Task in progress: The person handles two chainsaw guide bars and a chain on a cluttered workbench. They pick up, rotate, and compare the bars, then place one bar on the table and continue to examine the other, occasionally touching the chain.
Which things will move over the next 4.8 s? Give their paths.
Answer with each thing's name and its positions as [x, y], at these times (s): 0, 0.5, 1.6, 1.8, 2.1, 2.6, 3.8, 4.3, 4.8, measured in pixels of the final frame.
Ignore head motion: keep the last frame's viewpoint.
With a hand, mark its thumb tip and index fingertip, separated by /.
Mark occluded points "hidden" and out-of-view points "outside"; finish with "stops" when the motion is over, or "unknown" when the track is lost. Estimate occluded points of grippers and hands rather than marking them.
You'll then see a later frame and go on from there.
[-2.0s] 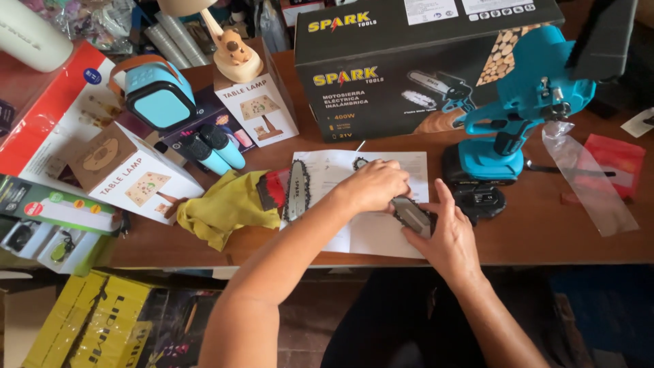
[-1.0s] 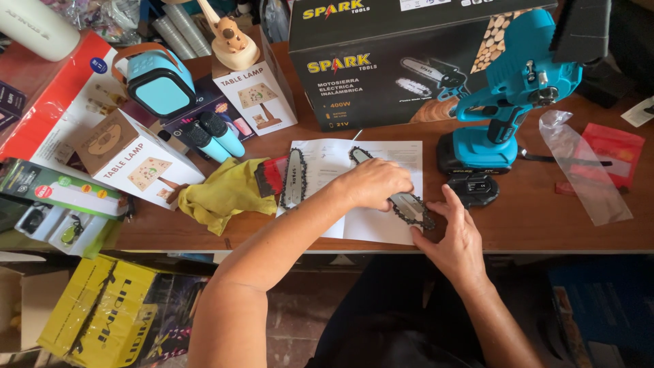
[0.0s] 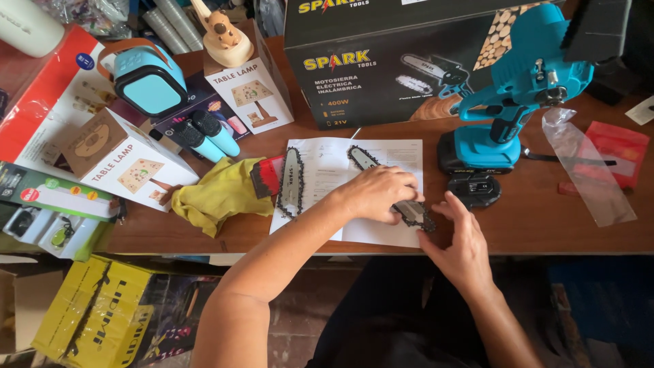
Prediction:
long SPARK guide bar with chain: [391, 189] [390, 186] [392, 186] [393, 187] [394, 188] [395, 184] [398, 186] [406, 182] [410, 172]
left hand: [398, 217]/[411, 202] [399, 218]/[421, 200] [407, 222]/[423, 205] [407, 221]/[416, 204] [408, 222]/[415, 205] [409, 224]/[424, 202] [417, 221]/[432, 203] [425, 218]/[442, 202] [432, 214]/[451, 201]
right hand: [420, 233]/[451, 192] [425, 230]/[444, 201] [426, 232]/[451, 206] [417, 231]/[445, 197] [412, 233]/[450, 190] [419, 226]/[455, 176] [423, 221]/[420, 218] [431, 217]/[427, 211] [440, 214]/[436, 207]

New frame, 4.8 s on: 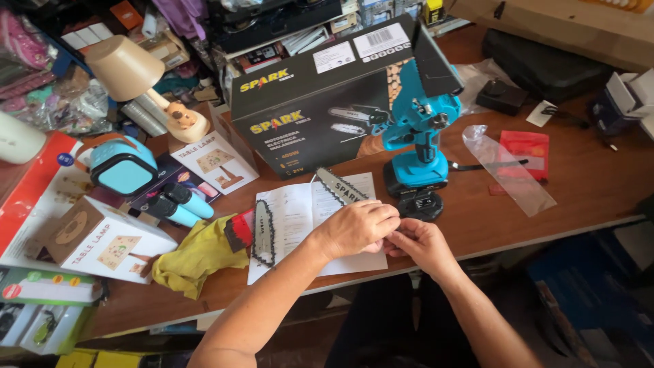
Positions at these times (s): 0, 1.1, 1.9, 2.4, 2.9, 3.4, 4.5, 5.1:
long SPARK guide bar with chain: [356, 202] [352, 203] [353, 203] [349, 201] [357, 202] [355, 199] [350, 196] [373, 188]
left hand: [383, 235]/[396, 221] [383, 233]/[394, 223] [382, 235]/[398, 223] [372, 233]/[386, 221] [306, 204]/[294, 183] [286, 185]/[316, 167] [300, 182]/[351, 167] [343, 191]/[393, 184]
right hand: [388, 234]/[385, 229] [390, 232]/[387, 229] [392, 233]/[389, 230] [391, 233]/[389, 230] [392, 235]/[391, 236] [398, 236]/[396, 235] [388, 246]/[387, 250] [405, 244]/[400, 246]

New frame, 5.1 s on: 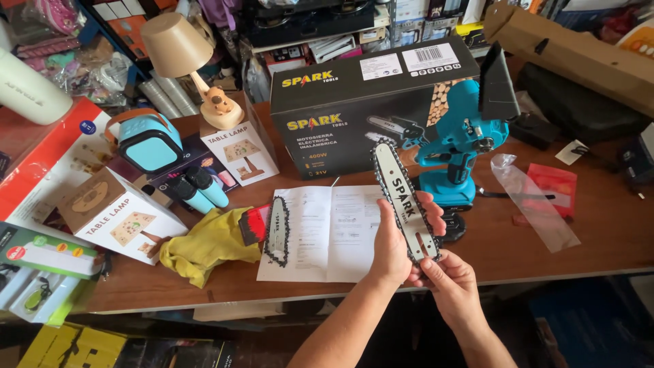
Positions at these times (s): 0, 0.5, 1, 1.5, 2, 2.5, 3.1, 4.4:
long SPARK guide bar with chain: [405, 201] [398, 198] [396, 199] [401, 186] [428, 164] [430, 164] [430, 162] [450, 108]
left hand: [379, 200]/[429, 200] [376, 192]/[420, 199] [377, 192]/[422, 199] [383, 183]/[429, 188] [407, 168]/[455, 159] [415, 179]/[465, 161] [422, 179]/[421, 171] [455, 127]/[437, 121]
right hand: [427, 262]/[421, 263] [423, 261]/[418, 261] [422, 264]/[415, 262] [440, 249]/[438, 219] [453, 214]/[455, 206] [453, 214]/[455, 206] [453, 211]/[457, 202] [489, 154]/[498, 143]

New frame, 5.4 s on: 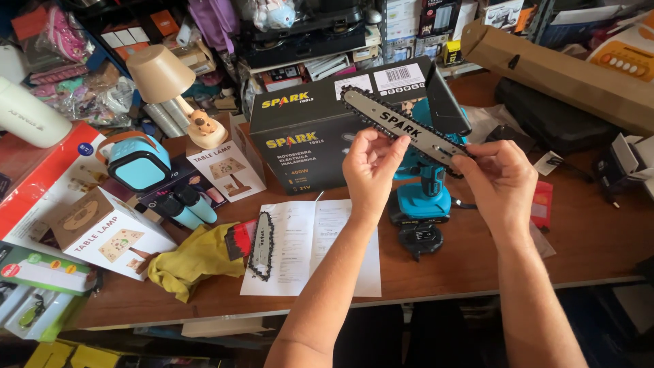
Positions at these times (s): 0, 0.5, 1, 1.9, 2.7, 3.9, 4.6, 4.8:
long SPARK guide bar with chain: [404, 128] [404, 128] [400, 139] [395, 143] [398, 136] stops
left hand: [406, 143]/[390, 144] [404, 144]/[385, 148] [401, 151]/[385, 161] stops
right hand: [458, 158]/[467, 154] [458, 159]/[469, 151] [463, 155]/[471, 146] [458, 125]/[477, 90] [461, 117]/[459, 105] [454, 168]/[460, 115] [466, 163]/[471, 116] [466, 163]/[471, 125]

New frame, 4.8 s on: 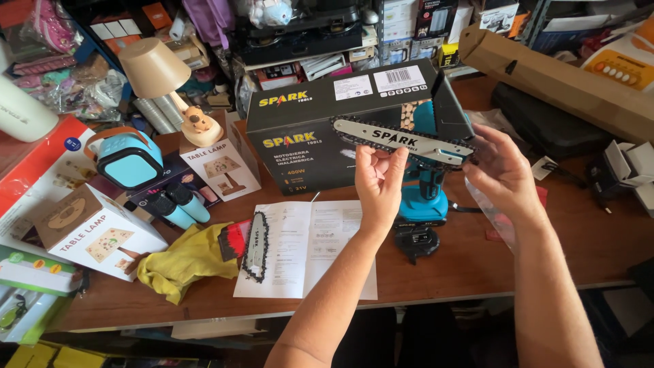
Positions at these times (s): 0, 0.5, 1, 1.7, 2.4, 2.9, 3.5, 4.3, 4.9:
left hand: [403, 154]/[383, 163] [402, 154]/[383, 161] [400, 153]/[383, 151] [400, 153]/[385, 153] [402, 153]/[387, 151] [402, 151]/[388, 149] stops
right hand: [468, 166]/[473, 128] [469, 166]/[480, 165] [450, 173]/[464, 172] [440, 171]/[460, 170] [435, 165]/[476, 138] [437, 167]/[457, 142] [440, 164]/[457, 139] [438, 171]/[483, 143] [437, 173]/[475, 159]

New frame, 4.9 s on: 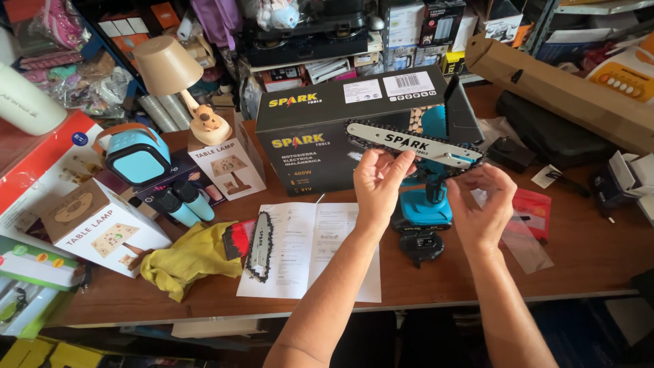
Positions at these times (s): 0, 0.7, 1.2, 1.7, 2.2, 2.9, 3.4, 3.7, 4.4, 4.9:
long SPARK guide bar with chain: [414, 144] [417, 147] [418, 147] [418, 150] [411, 150] [419, 144] [422, 144] [421, 145] [413, 159] [409, 151]
left hand: [409, 157]/[400, 151] [413, 158]/[403, 155] [412, 159]/[403, 156] [412, 161]/[396, 170] [406, 161]/[390, 174] [412, 156]/[401, 160] [417, 156]/[399, 169] [416, 157]/[403, 166] [406, 170]/[392, 180] [405, 157]/[396, 153]
right hand: [446, 179]/[485, 165] [478, 177]/[495, 156] [488, 166]/[494, 161] [488, 170]/[496, 167] [476, 178]/[496, 156] [477, 165]/[500, 152] [476, 167]/[495, 152] [476, 167]/[497, 149] [479, 182]/[498, 168] [467, 175]/[480, 171]

